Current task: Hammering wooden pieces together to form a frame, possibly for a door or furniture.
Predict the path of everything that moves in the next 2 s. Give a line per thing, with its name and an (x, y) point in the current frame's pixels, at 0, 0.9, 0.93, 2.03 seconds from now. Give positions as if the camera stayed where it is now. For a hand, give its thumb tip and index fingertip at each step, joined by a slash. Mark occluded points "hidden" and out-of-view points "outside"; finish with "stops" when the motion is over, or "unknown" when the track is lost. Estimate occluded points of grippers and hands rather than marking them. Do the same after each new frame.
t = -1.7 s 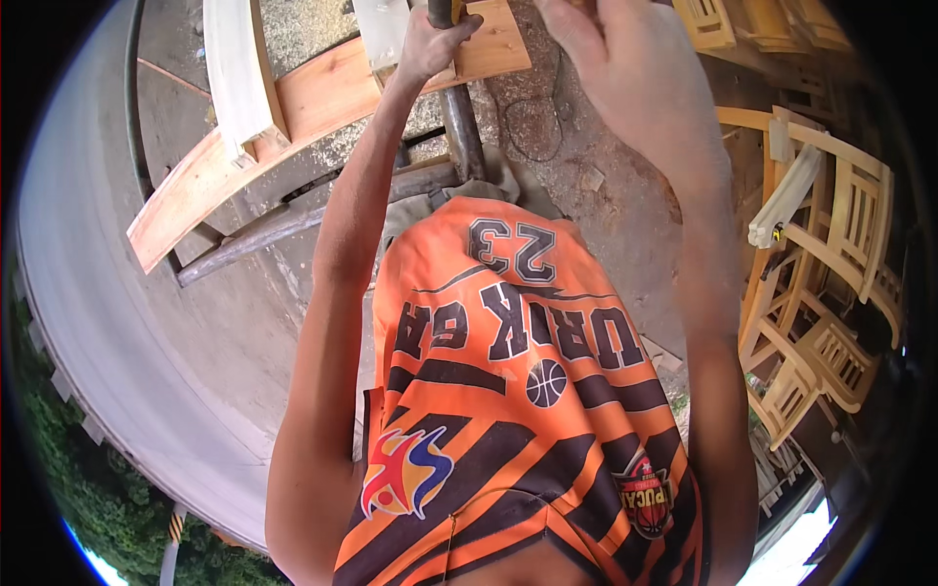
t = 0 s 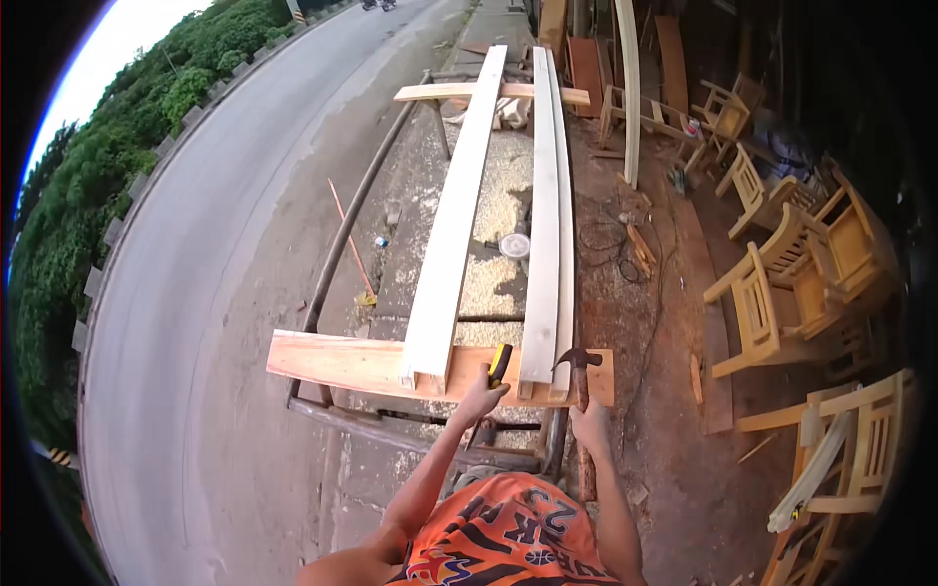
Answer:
claw hammer with wooden handle: (580, 381) (554, 383) (558, 389) (636, 523)
yellow and black chisel: (497, 369) (568, 363) (571, 368) hidden
left hand: (506, 386)/(490, 374) (570, 378)/(573, 393) (575, 384)/(575, 399) (639, 527)/(638, 514)
right hand: (574, 408)/(582, 408) (562, 428)/(579, 426) (565, 438)/(582, 435) (786, 513)/(794, 513)

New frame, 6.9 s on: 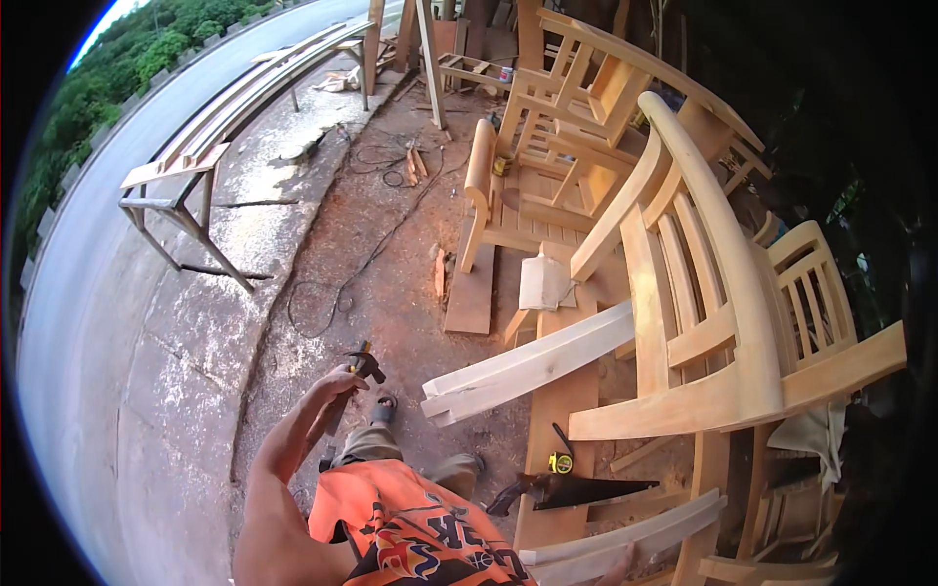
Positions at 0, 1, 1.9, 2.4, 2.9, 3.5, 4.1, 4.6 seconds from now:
claw hammer with wooden handle: (349, 387) (348, 390) (307, 394) (178, 443) (115, 383) (102, 244) (125, 200) (121, 193)
yellow and black chisel: (361, 356) (373, 353) (314, 345) (164, 408) (103, 373) (99, 237) (129, 190) (124, 185)
bundle of short pale wood pieces: (531, 366) (539, 375) (407, 353) (228, 310) (149, 214) (134, 173) (167, 133) (185, 137)
left hand: (365, 387)/(359, 378) (371, 382)/(386, 376) (331, 375)/(330, 367) (185, 425)/(183, 415) (120, 373)/(124, 371) (107, 235)/(110, 237) (132, 193)/(138, 193) (129, 188)/(132, 188)
right hand: (613, 544)/(609, 544) (608, 357)/(609, 367) unknown

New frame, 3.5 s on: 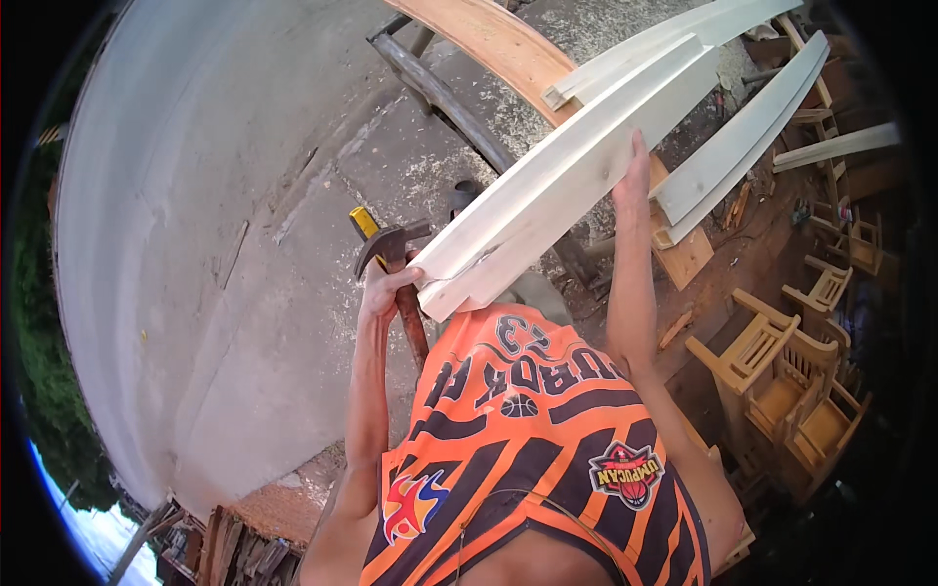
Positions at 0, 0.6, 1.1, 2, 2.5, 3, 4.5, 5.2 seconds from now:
claw hammer with wooden handle: (402, 286) (472, 163) (461, 132) (497, 74) (507, 61) (640, 72) (690, 179) (650, 256)
yellow and black chisel: (366, 227) (471, 99) (454, 72) (497, 11) (509, 6) (661, 6) (655, 49) (697, 84)
bundle of short pale wood pieces: (564, 176) (662, 88) (668, 113) (720, 67) (714, 72) (748, 110) stops
left hand: (420, 272)/(412, 245) (506, 161)/(504, 135) (491, 126)/(484, 103) (534, 69)/(527, 51) (545, 64)/(544, 40) (687, 79)/(671, 65) (668, 78)/(643, 77) (710, 111)/(701, 103)
right hand: (633, 130)/(624, 125) (666, 81)/(693, 104) (695, 69)/(720, 87) (689, 76)/(723, 99) (682, 79)/(716, 105) (583, 100)/(628, 89) (679, 168)/(676, 177) (637, 264)/(630, 272)

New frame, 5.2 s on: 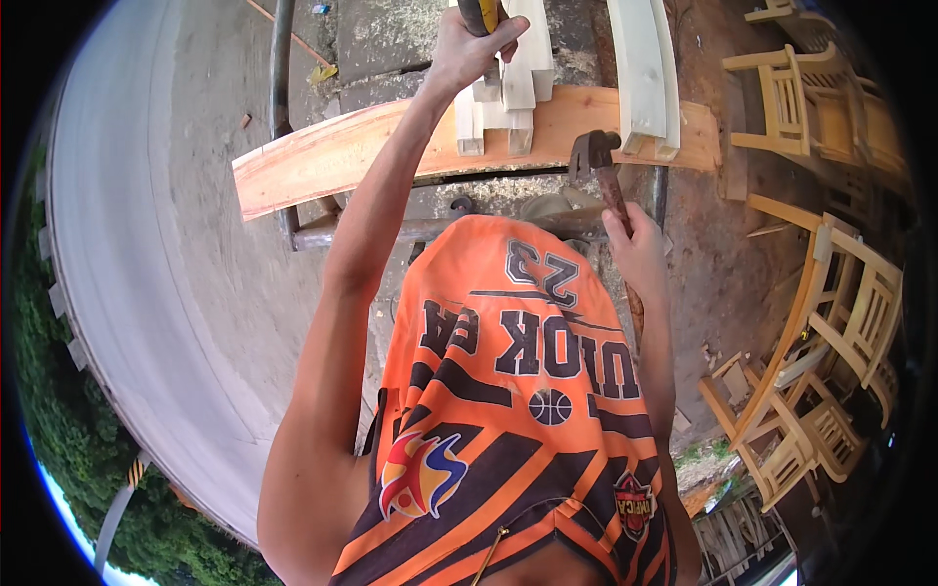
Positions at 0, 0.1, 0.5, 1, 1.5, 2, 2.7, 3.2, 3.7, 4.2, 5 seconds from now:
claw hammer with wooden handle: (611, 198) (609, 201) (677, 105) (736, 125) (712, 137) (573, 19) (664, 88) (647, 174) (650, 163) (657, 127) (592, 30)
yellow and black chisel: (479, 18) (476, 13) (499, 17) (503, 19) (490, 17) (502, 23) (461, 39) (498, 147) (471, 28) (487, 28) (491, 16)
left hand: (518, 24)/(503, 28) (522, 22)/(505, 32) (539, 31)/(517, 45) (538, 39)/(518, 50) (525, 36)/(508, 45) (531, 36)/(518, 38) (468, 3)/(470, 12) (496, 153)/(495, 129) (506, 29)/(492, 34) (531, 39)/(509, 50) (533, 37)/(519, 48)
right hand: (606, 220)/(608, 225) (605, 216)/(612, 221) (658, 113)/(666, 105) outside unknown

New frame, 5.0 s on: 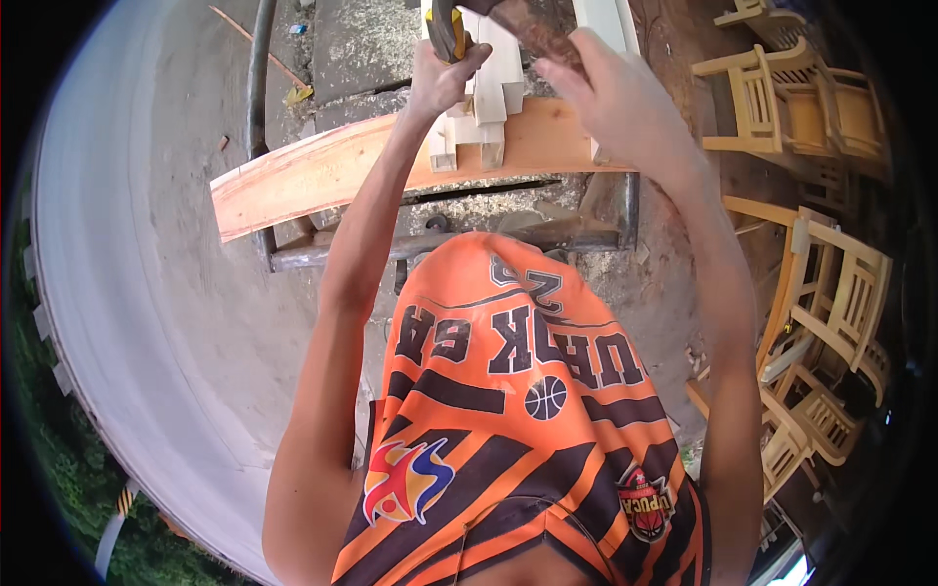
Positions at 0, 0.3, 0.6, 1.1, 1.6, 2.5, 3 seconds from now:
claw hammer with wooden handle: (542, 37) (626, 150) (679, 156) (632, 164) (614, 133) (494, 112) (608, 137)
yellow and black chisel: (447, 32) (435, 58) (437, 59) (444, 57) (410, 57) (433, 111) (452, 28)
bundle of short pale wood pieces: (494, 70) (494, 70) (494, 70) (494, 70) (494, 70) (451, 47) (459, 102)
left hand: (489, 49)/(476, 62) (488, 44)/(474, 41) (479, 51)/(464, 57) (472, 58)/(459, 65) (439, 70)/(414, 81) (449, 122)/(427, 114) (492, 29)/(488, 39)
right hand: (539, 62)/(565, 58) (544, 35)/(581, 36) outside (515, 22)/(552, 23) (595, 127)/(607, 144) (482, 118)/(489, 116) (591, 139)/(595, 137)

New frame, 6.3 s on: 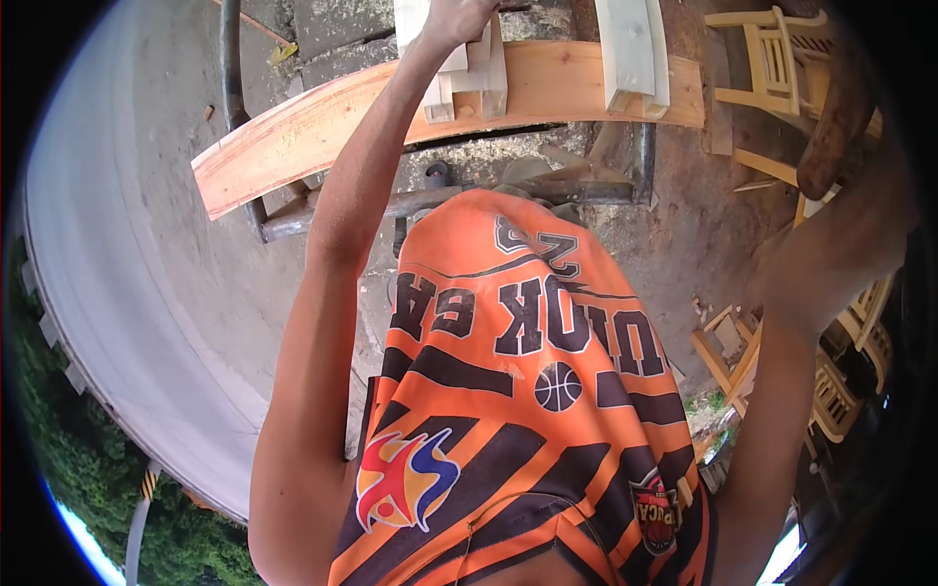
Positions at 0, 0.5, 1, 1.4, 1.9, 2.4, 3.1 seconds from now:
claw hammer with wooden handle: hidden hidden hidden (678, 104) (620, 186) (610, 169) (621, 143)
yellow and black chisel: hidden hidden hidden (482, 20) (509, 96) (408, 14) (467, 3)
left hand: outside outside outside outside (503, 122)/(468, 65) (470, 6)/(461, 34) outside/(488, 3)

